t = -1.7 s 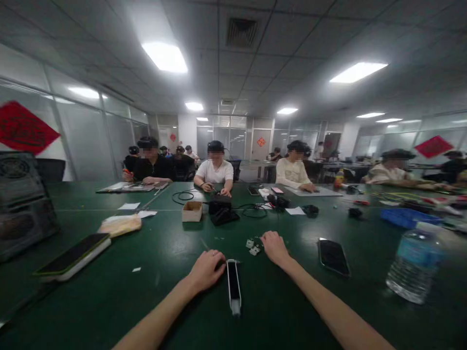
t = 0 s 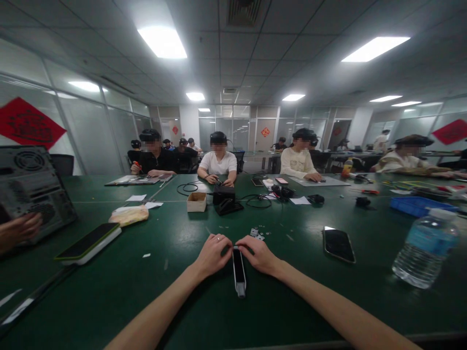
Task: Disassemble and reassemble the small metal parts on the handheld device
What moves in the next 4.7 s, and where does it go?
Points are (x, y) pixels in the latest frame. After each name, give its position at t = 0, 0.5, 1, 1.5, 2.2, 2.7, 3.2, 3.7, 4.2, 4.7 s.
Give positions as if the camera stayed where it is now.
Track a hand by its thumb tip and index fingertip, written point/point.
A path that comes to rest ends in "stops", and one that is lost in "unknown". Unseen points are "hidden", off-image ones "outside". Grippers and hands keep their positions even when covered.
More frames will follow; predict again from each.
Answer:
right hand: (240, 247)/(237, 247) (247, 248)/(246, 250) stops

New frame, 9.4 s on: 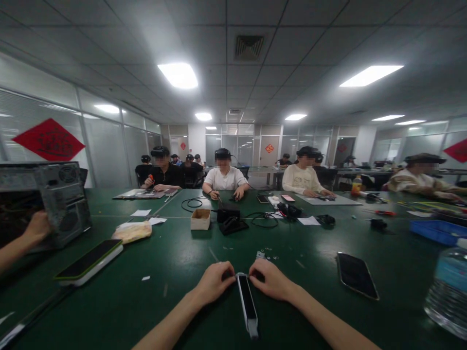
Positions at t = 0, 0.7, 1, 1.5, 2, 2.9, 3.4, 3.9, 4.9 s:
right hand: (252, 277)/(251, 277) (273, 254)/(266, 248) (270, 253)/(267, 246) (276, 253)/(276, 255) (282, 254)/(276, 254) (280, 256)/(277, 254) (278, 256)/(277, 257) (278, 254)/(278, 254) (254, 263)/(254, 265)

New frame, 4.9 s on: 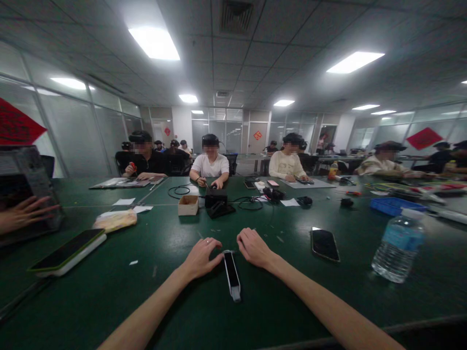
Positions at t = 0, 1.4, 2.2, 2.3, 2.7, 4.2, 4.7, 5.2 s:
left hand: (222, 255)/(222, 250) (215, 257)/(216, 259) (216, 254)/(219, 256) (216, 253)/(219, 255) (217, 251)/(220, 253) (219, 256)/(220, 256) stops
right hand: (239, 242)/(239, 244) (240, 251)/(238, 252) (238, 254)/(236, 254) stops

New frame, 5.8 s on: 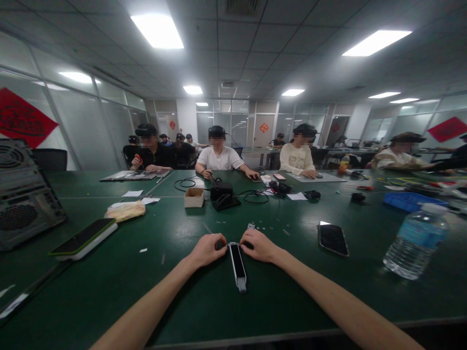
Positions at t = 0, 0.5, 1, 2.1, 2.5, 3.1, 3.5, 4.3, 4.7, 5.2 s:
bunch of small gray metal parts: (251, 227) (251, 227) (255, 232) (256, 231) (260, 224) (260, 233) (255, 235) stops
right hand: (242, 246)/(242, 247) (242, 245)/(241, 246) (259, 226)/(257, 226) (260, 226)/(259, 227) (264, 221)/(263, 222) (262, 228)/(262, 230) (257, 232)/(256, 234) (250, 237)/(247, 229) (253, 235)/(251, 231) (247, 225)/(246, 225)

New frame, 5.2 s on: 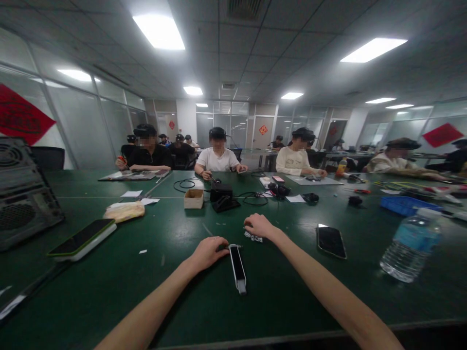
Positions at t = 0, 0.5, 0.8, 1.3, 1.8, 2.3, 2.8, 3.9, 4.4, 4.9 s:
left hand: (229, 251)/(229, 248) (226, 248)/(226, 239) (225, 240)/(227, 236) (226, 239)/(228, 236) (220, 247)/(223, 245) (223, 247)/(225, 248) stops
right hand: (246, 227)/(246, 227) (238, 228)/(237, 230) (231, 234)/(229, 237) (228, 237)/(226, 240) (245, 243)/(241, 242) (245, 246)/(243, 245) (243, 246)/(243, 247) (252, 241)/(251, 241) (252, 237)/(249, 234) (254, 234)/(251, 235)

